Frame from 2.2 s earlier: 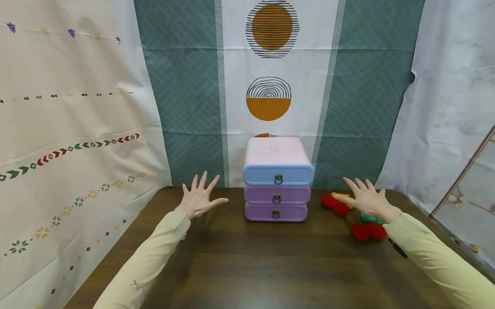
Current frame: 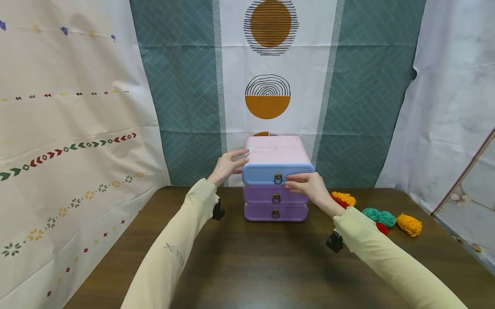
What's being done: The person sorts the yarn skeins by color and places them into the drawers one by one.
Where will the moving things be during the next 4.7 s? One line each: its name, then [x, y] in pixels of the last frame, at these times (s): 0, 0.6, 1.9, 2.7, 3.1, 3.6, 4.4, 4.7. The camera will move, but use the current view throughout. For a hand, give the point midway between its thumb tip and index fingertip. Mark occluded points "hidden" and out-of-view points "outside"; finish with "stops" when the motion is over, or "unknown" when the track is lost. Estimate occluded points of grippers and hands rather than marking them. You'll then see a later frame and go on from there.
light blue drawer: [278, 174] [278, 174] [279, 176] [279, 182] [280, 185] [280, 188] stops
right hand: [284, 181] [279, 182] [278, 185] [280, 194] [281, 198] [280, 202] [294, 203] [307, 205]

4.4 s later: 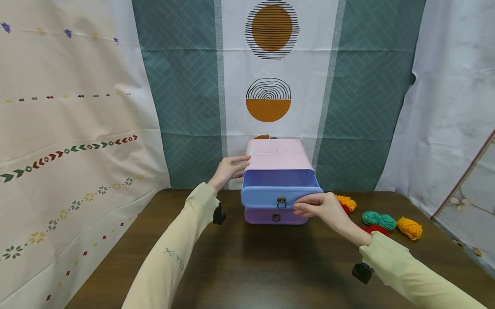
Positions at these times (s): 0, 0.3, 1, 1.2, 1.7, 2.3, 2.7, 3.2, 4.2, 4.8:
red yarn skein: [376, 231] [376, 231] [376, 231] [376, 231] [376, 231] [376, 231] [368, 234] [368, 220] [337, 174] [299, 169]
right hand: [295, 206] [308, 208] [340, 207] [347, 215] [366, 224] [370, 231] [370, 235] [369, 219] [341, 173] [304, 167]

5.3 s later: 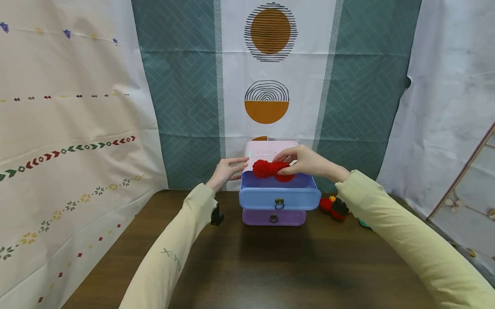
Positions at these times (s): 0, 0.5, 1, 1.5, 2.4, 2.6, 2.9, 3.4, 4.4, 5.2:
red yarn skein: [272, 170] [266, 175] [265, 189] stops
red yarn skein: [330, 209] [330, 209] [330, 209] [330, 209] [330, 209] [330, 209] [330, 209] [332, 207] [332, 205] [335, 188]
right hand: [274, 169] [266, 173] [269, 170] [290, 162] [330, 184] [332, 194] [331, 202] [333, 209] [337, 207] [343, 189]

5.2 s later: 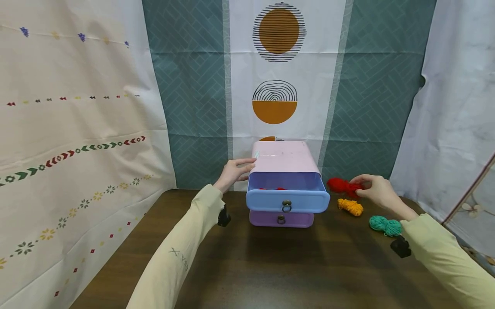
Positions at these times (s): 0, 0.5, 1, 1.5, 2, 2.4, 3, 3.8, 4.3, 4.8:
red yarn skein: [344, 187] [343, 172] [316, 175] [300, 181] [298, 187] stops
right hand: [352, 188] [351, 171] [326, 174] [312, 178] [310, 175] [309, 174] [306, 178] [295, 205] [291, 211] [288, 213]

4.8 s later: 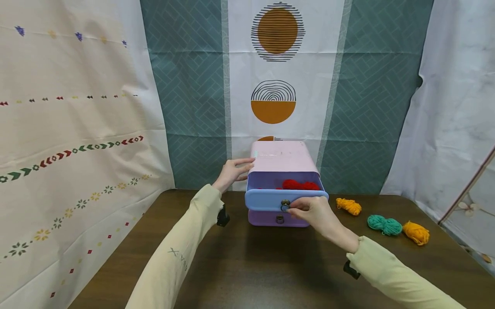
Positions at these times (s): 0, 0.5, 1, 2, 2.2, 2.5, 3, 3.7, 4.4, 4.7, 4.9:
light blue drawer: [286, 195] [286, 191] [285, 184] [284, 179] stops
right hand: [287, 212] [286, 207] [285, 194] [284, 187] [285, 187] [287, 197] [285, 207] [280, 208] [281, 211] [282, 216] [283, 219]

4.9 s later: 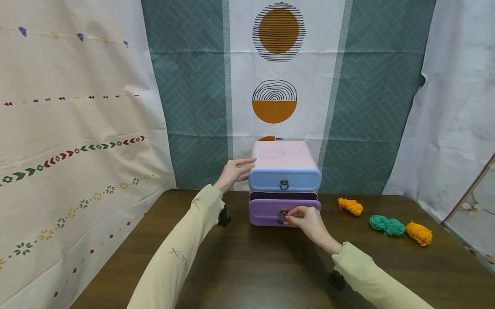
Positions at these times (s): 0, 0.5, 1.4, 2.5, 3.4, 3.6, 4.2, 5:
right hand: [284, 219] [285, 225] [286, 229] [328, 213] [344, 202] [344, 199] [348, 200] [352, 208]

